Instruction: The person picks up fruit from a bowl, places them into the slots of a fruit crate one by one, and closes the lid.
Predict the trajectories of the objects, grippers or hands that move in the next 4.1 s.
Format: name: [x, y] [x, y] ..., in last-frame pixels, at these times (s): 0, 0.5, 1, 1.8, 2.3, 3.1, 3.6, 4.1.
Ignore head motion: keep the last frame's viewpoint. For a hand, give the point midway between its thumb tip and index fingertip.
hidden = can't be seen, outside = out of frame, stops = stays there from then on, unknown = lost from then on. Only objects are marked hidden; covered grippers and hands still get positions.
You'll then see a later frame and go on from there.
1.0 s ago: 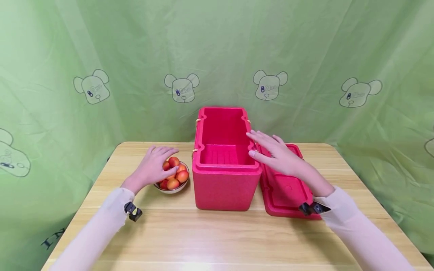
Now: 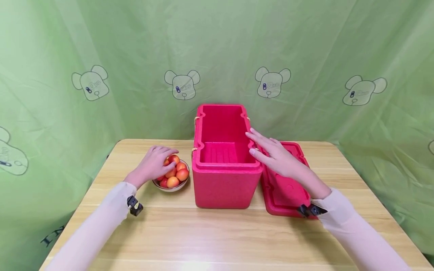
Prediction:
small orange-red fruit: [174, 159] [174, 159] [174, 159] [175, 159] [175, 159] [166, 123] [192, 104] [221, 100]
left hand: [188, 157] [188, 158] [188, 159] [187, 160] [188, 159] [178, 124] [203, 105] [233, 102]

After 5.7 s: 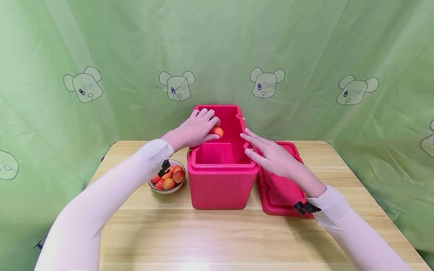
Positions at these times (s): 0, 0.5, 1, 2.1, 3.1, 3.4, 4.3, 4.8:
small orange-red fruit: [178, 177] [178, 177] [178, 177] [178, 177] [178, 177] [178, 177] [176, 173] [173, 165]
left hand: [229, 132] [230, 132] [226, 124] [178, 147] [191, 175] [191, 175] [189, 173] [185, 165]

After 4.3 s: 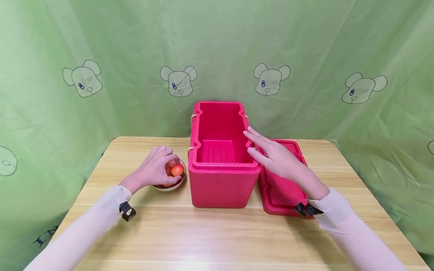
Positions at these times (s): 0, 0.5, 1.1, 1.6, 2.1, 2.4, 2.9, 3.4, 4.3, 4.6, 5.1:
small orange-red fruit: [177, 171] [173, 163] [171, 151] [171, 143] [174, 124] [181, 112] [202, 103] [220, 107] [220, 120] [218, 121] [218, 146]
left hand: [190, 171] [186, 163] [184, 153] [184, 145] [187, 125] [193, 114] [213, 105] [231, 110] [232, 120] [230, 121] [228, 124]

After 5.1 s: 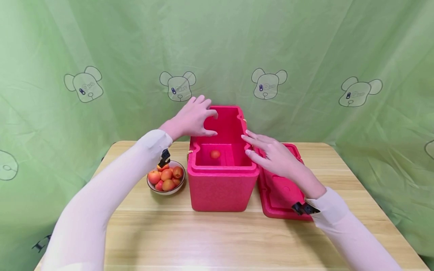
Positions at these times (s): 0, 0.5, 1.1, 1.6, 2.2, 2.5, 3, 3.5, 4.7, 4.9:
left hand: [227, 127] [226, 127] [218, 127] [204, 124] [188, 145] [185, 151] [185, 160] [188, 167] [188, 172] [188, 171]

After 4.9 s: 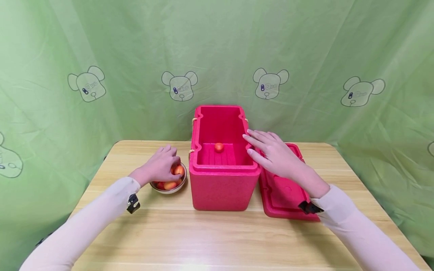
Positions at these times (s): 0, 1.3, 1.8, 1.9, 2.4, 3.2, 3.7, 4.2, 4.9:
small orange-red fruit: [178, 171] [174, 159] [170, 144] [169, 138] [178, 122] [204, 116] [213, 123] [216, 131] [218, 137]
left hand: [189, 171] [185, 159] [180, 145] [180, 140] [189, 124] [213, 117] [222, 124] [225, 131] [227, 137]

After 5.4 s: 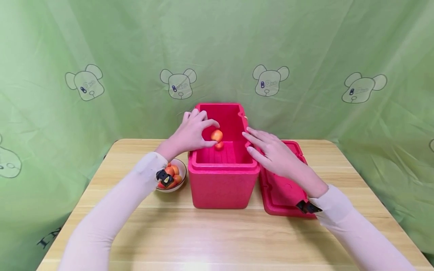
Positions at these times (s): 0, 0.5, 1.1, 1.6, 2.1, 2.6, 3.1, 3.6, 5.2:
small orange-red fruit: [217, 135] [219, 153] stops
left hand: [228, 135] [228, 135] [226, 134] [220, 131] [197, 128] [183, 135] [176, 152] [169, 165] [170, 174]

